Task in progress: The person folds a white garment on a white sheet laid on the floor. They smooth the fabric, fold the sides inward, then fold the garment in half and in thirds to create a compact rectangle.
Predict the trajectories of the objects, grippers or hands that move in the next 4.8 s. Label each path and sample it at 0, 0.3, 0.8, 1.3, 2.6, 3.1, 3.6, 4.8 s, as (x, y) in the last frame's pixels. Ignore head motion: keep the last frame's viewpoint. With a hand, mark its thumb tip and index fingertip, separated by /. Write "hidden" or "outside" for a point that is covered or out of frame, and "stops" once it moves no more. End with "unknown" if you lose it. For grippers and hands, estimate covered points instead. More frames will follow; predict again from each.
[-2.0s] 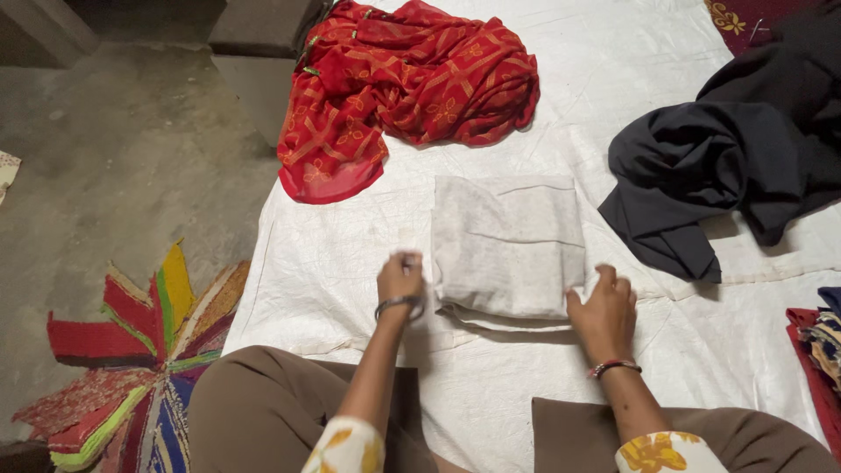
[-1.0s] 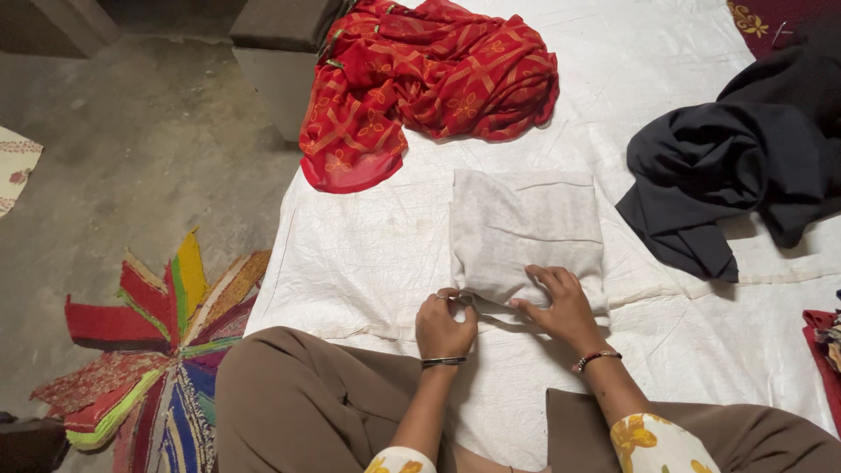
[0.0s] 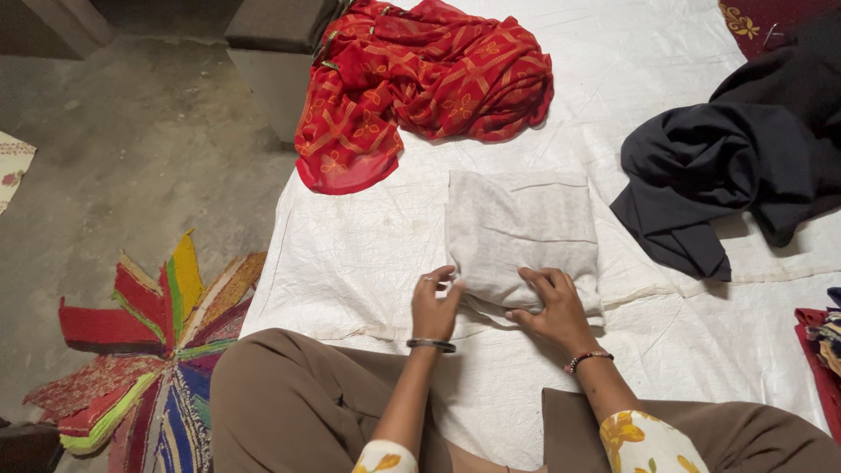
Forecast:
left hand: (457, 286)/(450, 273) (478, 270)/(461, 272) (467, 273)/(461, 281) (473, 277)/(465, 276) (466, 280)/(452, 268) (459, 295)/(447, 281) (517, 257)/(510, 228) (528, 252)/(510, 223)
right hand: (508, 317)/(520, 272) (513, 317)/(521, 274) (522, 316)/(519, 277) (522, 317)/(517, 278) (609, 296)/(617, 279) (594, 312)/(599, 297) (516, 272)/(528, 246) (546, 214)/(561, 190)

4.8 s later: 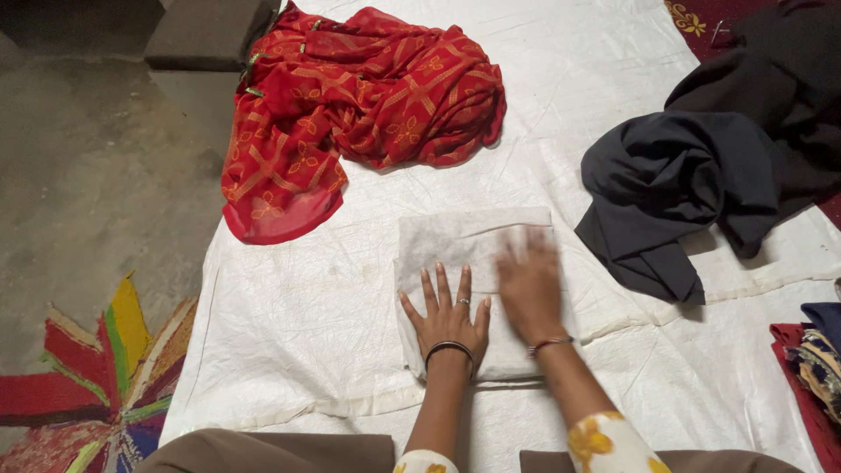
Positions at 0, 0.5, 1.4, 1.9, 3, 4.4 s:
left hand: (487, 301)/(466, 267) (485, 296)/(460, 267) (380, 204)/(394, 228) (404, 214)/(385, 219) (479, 273)/(460, 245) (488, 280)/(461, 246)
right hand: (503, 255)/(518, 226) (492, 231)/(514, 206) (491, 235)/(509, 211) (490, 236)/(510, 212) (494, 235)/(512, 210) (494, 260)/(502, 238)

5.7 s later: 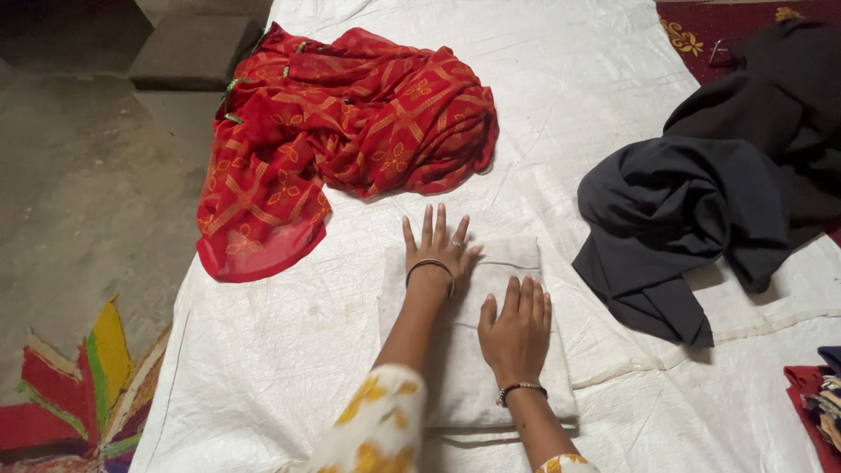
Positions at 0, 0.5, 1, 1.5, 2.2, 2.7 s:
left hand: (485, 253)/(470, 219) (433, 279)/(418, 251) (477, 339)/(461, 298) (474, 347)/(457, 306) (419, 329)/(386, 342) (431, 347)/(392, 337)
right hand: (492, 300)/(516, 279) (491, 298)/(516, 278) (491, 296)/(516, 275) (518, 312)/(552, 281) (549, 325)/(570, 326) (537, 333)/(543, 334)

